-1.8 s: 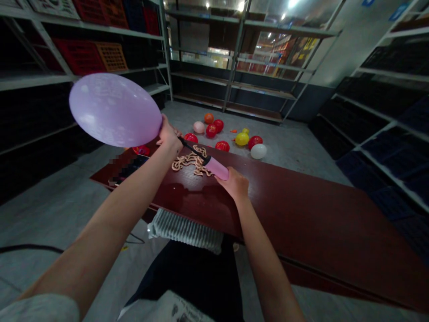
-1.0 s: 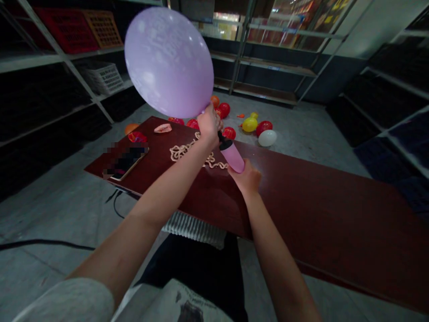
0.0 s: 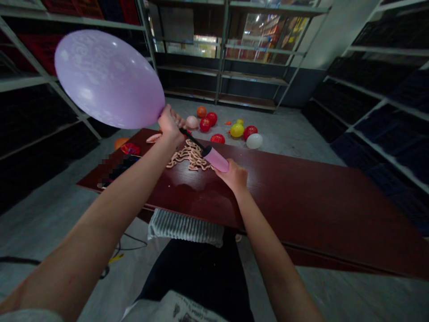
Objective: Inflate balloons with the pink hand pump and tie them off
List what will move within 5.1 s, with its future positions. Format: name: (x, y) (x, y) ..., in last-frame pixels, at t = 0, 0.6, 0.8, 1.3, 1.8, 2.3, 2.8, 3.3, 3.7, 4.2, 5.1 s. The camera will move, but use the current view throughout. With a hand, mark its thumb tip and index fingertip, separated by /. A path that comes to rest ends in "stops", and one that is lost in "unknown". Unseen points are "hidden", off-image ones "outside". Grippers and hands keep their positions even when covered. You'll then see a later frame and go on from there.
purple printed balloon: hidden (111, 6) (160, 39) (144, 85) (97, 57) (134, 36) (160, 67) (115, 70) (95, 14) (177, 48) (104, 80)
pink hand pump: (214, 158) (221, 156) (225, 156) (218, 155) (217, 157) (223, 156) (220, 156) (216, 159) (217, 158) (227, 156) (214, 160)
right hand: (215, 169)/(224, 165) (220, 166)/(227, 163) (221, 164)/(229, 163) (218, 165)/(227, 162) (216, 167)/(226, 163) (220, 165)/(228, 162) (218, 165)/(228, 163) (215, 168)/(225, 165) (216, 167)/(224, 163) (222, 163)/(230, 163) (216, 167)/(223, 165)

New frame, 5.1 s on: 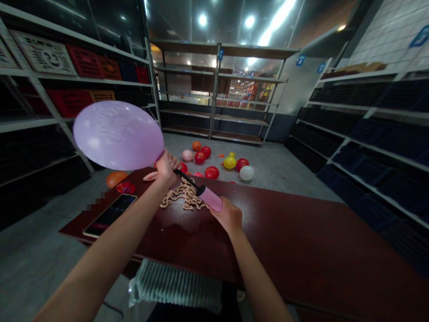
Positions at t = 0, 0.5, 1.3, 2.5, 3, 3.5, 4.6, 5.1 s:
purple printed balloon: (119, 135) (150, 108) (143, 157) hidden (134, 118) (157, 119) (128, 126) (127, 150)
pink hand pump: (209, 198) (216, 194) (215, 200) (198, 171) (215, 182) (216, 176) (227, 181) (222, 186)
left hand: (169, 145)/(168, 161) (195, 134)/(195, 153) (180, 164)/(177, 171) unknown
right hand: (211, 205)/(218, 203) (214, 202)/(222, 200) (219, 211)/(228, 206) (203, 184)/(208, 174) (222, 194)/(223, 185) (218, 188)/(220, 179) (232, 189)/(234, 179) (227, 195)/(229, 182)

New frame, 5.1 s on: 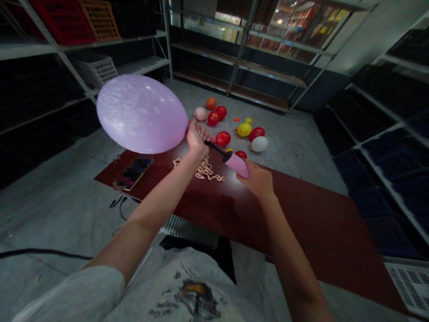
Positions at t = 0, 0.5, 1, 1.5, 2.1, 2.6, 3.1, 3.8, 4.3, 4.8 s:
purple printed balloon: (142, 114) (148, 106) (133, 108) (116, 88) (148, 104) (138, 88) (114, 64) (139, 97) (124, 73) (132, 66)
pink hand pump: (235, 163) (224, 156) (238, 164) (238, 159) (223, 151) (237, 164) (237, 157) (227, 155) (238, 162) (229, 144)
left hand: (196, 119)/(197, 132) (194, 124)/(193, 135) (181, 107)/(181, 126) (184, 102)/(186, 121) (195, 113)/(193, 128) (189, 109)/(186, 122) (188, 90)/(189, 112) (191, 111)/(187, 124) (183, 102)/(181, 115) (201, 104)/(199, 120)
right hand: (239, 173)/(243, 161) (229, 167)/(233, 154) (238, 174)/(242, 161) (235, 172)/(237, 159) (224, 163)/(230, 153) (236, 175)/(239, 163) (232, 169)/(237, 156) (227, 165)/(234, 153) (234, 173)/(238, 160) (223, 157)/(231, 145)

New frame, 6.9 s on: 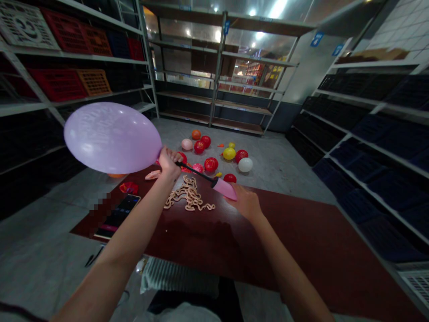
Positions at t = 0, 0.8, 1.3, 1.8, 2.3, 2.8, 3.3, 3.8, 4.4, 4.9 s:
purple printed balloon: (113, 138) (155, 151) (208, 161) (222, 169) (219, 171) (222, 171) (233, 170) stops
pink hand pump: (224, 188) (206, 210) (210, 240) stops
left hand: (169, 144)/(169, 157) (190, 166)/(188, 181) (201, 185)/(205, 181) (207, 201)/(207, 205) (208, 199)/(206, 202) (211, 197)/(211, 199) (211, 196)/(209, 197) (212, 200)/(211, 198) (212, 192)/(213, 192) (204, 185)/(205, 183)
right hand: (224, 197)/(229, 185) (199, 207)/(204, 202) (197, 205)/(194, 192) (212, 200)/(206, 194) (213, 199)/(209, 196) (214, 198)/(210, 197) (222, 190)/(219, 189) stops

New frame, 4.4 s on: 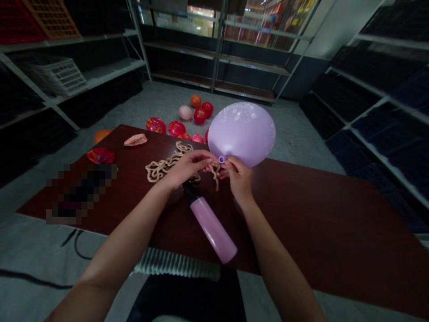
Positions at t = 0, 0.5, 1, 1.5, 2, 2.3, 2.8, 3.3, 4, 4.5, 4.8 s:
purple printed balloon: (241, 134) (244, 135) (225, 134) (219, 132) (211, 133) (207, 131) (216, 121) (233, 85) (242, 74) (223, 123) (225, 132)
beige string: (168, 164) (159, 169) (166, 165) (165, 164) (185, 168) (184, 164) (186, 166) (158, 164) (161, 159) (161, 155) (162, 156)
left hand: (213, 161)/(215, 161) (201, 151)/(203, 150) (217, 173)/(222, 163) (217, 163)/(223, 162) (231, 126)/(234, 129) (226, 130)/(230, 131) (216, 106)/(214, 105) (219, 106)/(218, 105) (227, 119)/(230, 121) (238, 131)/(243, 137) (228, 118)/(225, 131)
right hand: (225, 160)/(221, 160) (225, 160)/(220, 159) (213, 168)/(209, 166) (216, 165)/(209, 162) (234, 124)/(231, 102) (228, 126)/(228, 126) (209, 129)/(208, 135) (215, 128)/(211, 132) (245, 118)/(245, 126) (257, 122)/(258, 129) (244, 125)/(245, 132)

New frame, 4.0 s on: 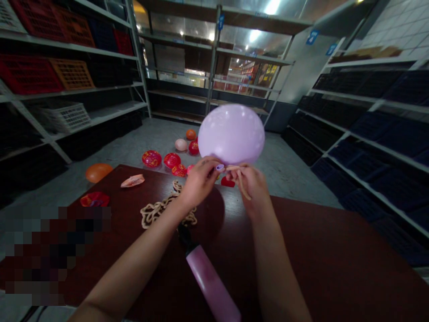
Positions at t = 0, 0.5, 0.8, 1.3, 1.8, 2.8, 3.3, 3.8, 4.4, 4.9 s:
purple printed balloon: (231, 136) (219, 172) (220, 181) (221, 180) (220, 180) (235, 185) (229, 188) (225, 187) (226, 184) (224, 182)
beige string: (161, 209) (163, 207) (163, 207) (159, 209) (185, 214) (187, 214) (189, 214) (162, 211) (161, 210) (156, 211)
left hand: (221, 168)/(224, 170) (232, 182)/(236, 186) (222, 169)/(220, 179) (230, 180)/(231, 171) (221, 172)/(217, 173) (228, 174)/(223, 172) (230, 181)/(225, 179) (223, 165)/(213, 171) (225, 173)/(231, 168) (220, 170)/(221, 167)
right hand: (237, 169)/(237, 175) (247, 171)/(249, 176) (236, 175)/(238, 181) (232, 174)/(231, 178) (228, 167)/(230, 180) (223, 191)/(219, 195) (224, 185)/(219, 184) (216, 179)/(217, 182) (229, 171)/(229, 182) (227, 173)/(222, 175)

